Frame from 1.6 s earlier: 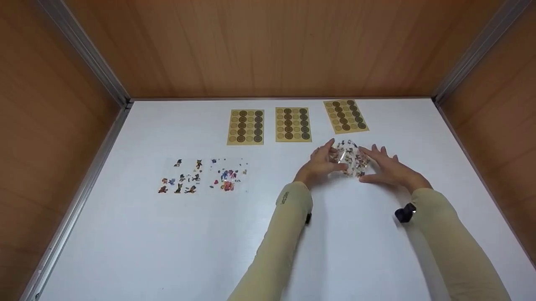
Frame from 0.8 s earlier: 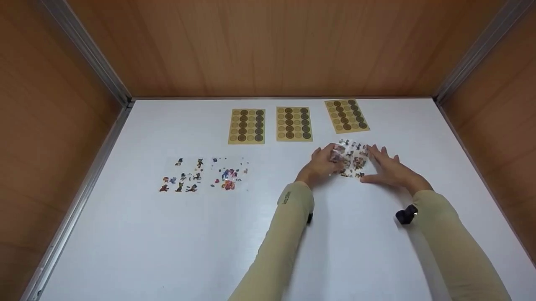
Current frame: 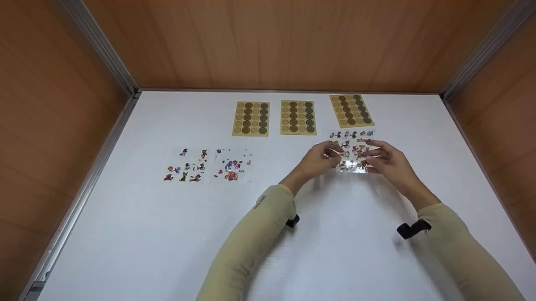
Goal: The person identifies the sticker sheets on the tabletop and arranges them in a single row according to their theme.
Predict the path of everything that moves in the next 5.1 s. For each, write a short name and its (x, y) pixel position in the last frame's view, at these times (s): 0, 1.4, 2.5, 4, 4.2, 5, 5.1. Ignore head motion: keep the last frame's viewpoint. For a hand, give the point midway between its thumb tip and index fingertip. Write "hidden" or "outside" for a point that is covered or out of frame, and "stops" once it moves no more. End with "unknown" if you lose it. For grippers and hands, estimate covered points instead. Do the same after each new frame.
clear cartoon sticker sheet: (353, 152) (288, 167) (280, 171) (279, 167) stops
left hand: (338, 157) (267, 171) (259, 171) unknown
right hand: (361, 152) (308, 161) (295, 176) (293, 171) stops

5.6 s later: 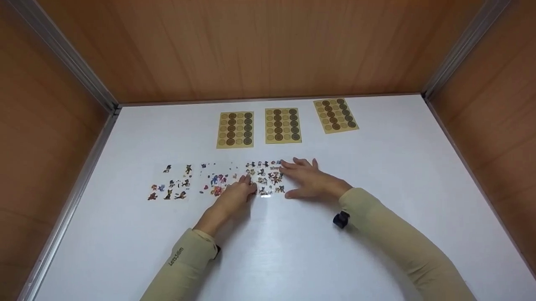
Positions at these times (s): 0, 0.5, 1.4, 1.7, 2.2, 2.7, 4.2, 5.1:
left hand: (248, 194) (247, 189) (229, 138) (226, 137) (227, 139) (229, 140) (231, 142) (232, 135)
right hand: (278, 182) (277, 179) (253, 136) (249, 138) (249, 140) (248, 141) (248, 142) (251, 138)

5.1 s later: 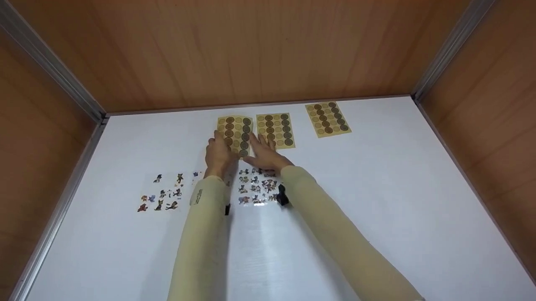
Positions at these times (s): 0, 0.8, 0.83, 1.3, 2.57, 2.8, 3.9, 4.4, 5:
tan sheet of round stickers: (234, 136) (234, 132) (235, 131) (246, 121) (308, 182) (306, 183) stops
left hand: (223, 142) (222, 140) (222, 140) (236, 131) (290, 180) (288, 181) (293, 186) (301, 207) (294, 204)
right hand: (243, 145) (245, 143) (245, 142) (260, 126) (321, 176) (316, 182) (314, 188) stops

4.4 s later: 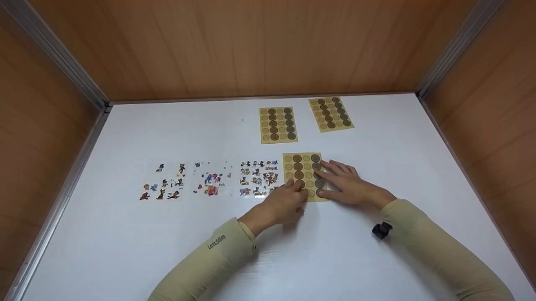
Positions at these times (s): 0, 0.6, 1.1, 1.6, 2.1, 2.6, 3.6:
left hand: (301, 201) (294, 197) (292, 194) (293, 193) (294, 192) (293, 176) (257, 136)

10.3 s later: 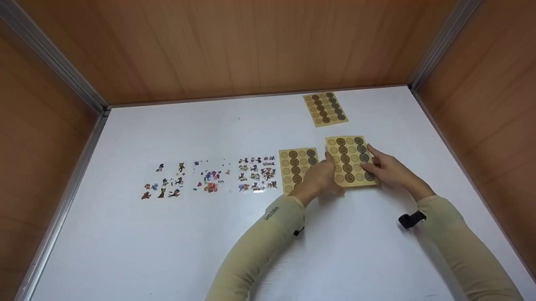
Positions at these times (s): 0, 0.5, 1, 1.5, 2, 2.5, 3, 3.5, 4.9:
left hand: (332, 171) (335, 176) (331, 178) (335, 191) (331, 190) (333, 190) (333, 190) (333, 189) (321, 133)
right hand: (360, 153) (362, 157) (358, 161) (350, 167) (349, 175) (351, 174) (352, 175) (353, 174) (353, 117)

